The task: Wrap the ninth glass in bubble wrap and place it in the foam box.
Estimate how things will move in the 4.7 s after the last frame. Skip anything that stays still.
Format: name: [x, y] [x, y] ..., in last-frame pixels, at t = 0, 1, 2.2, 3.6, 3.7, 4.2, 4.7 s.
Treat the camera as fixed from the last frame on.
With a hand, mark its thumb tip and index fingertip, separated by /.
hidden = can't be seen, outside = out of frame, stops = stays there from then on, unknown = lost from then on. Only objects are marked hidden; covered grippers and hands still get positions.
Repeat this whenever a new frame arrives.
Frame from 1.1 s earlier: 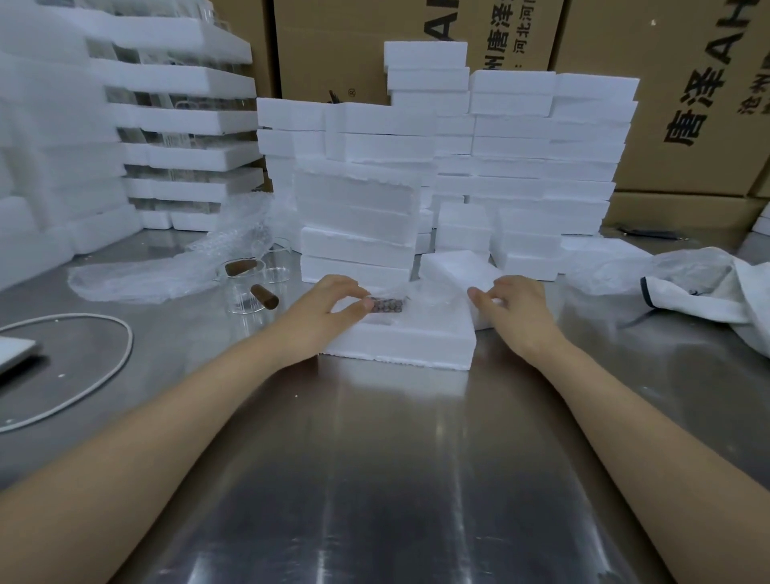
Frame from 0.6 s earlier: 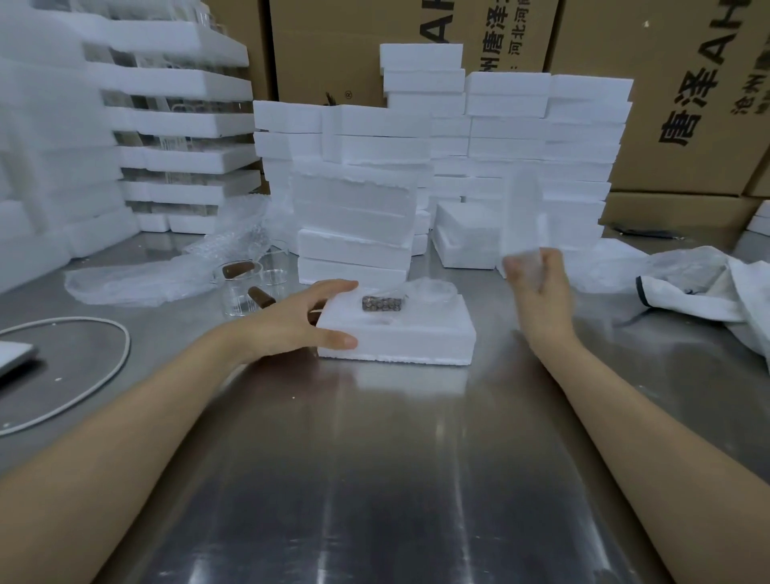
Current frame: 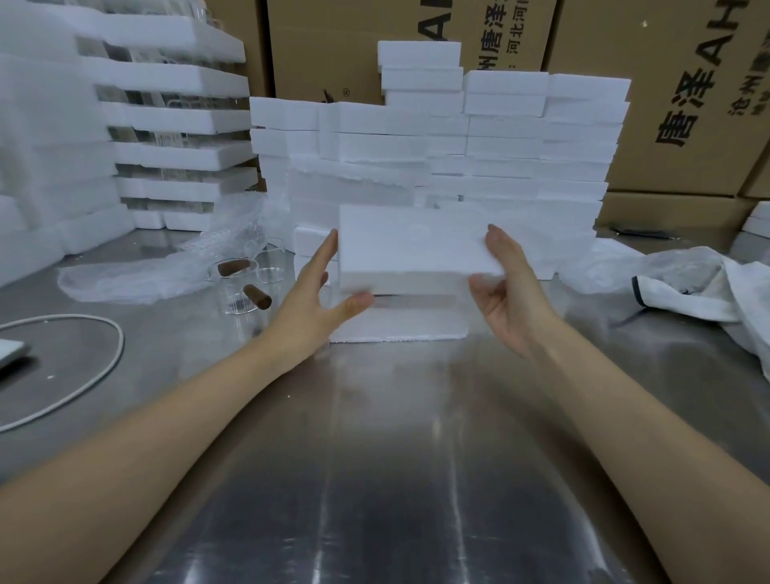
white foam box base: [398, 313] [398, 313] [401, 331] [467, 304] [470, 303] [465, 294] [468, 283]
white foam box lid: [417, 248] [391, 272] [400, 284] [482, 262] [485, 261] [479, 255] [477, 250]
left hand: [374, 291]/[340, 227] [336, 267]/[324, 260] [373, 318]/[338, 244] [354, 295]/[369, 297] [356, 296]/[370, 301] [353, 296]/[368, 310] [352, 304]/[365, 318]
right hand: [486, 235]/[484, 231] [448, 268]/[454, 278] [473, 266]/[446, 252] [511, 313]/[527, 257] [512, 315]/[528, 256] [483, 297]/[529, 253] [476, 307]/[520, 250]

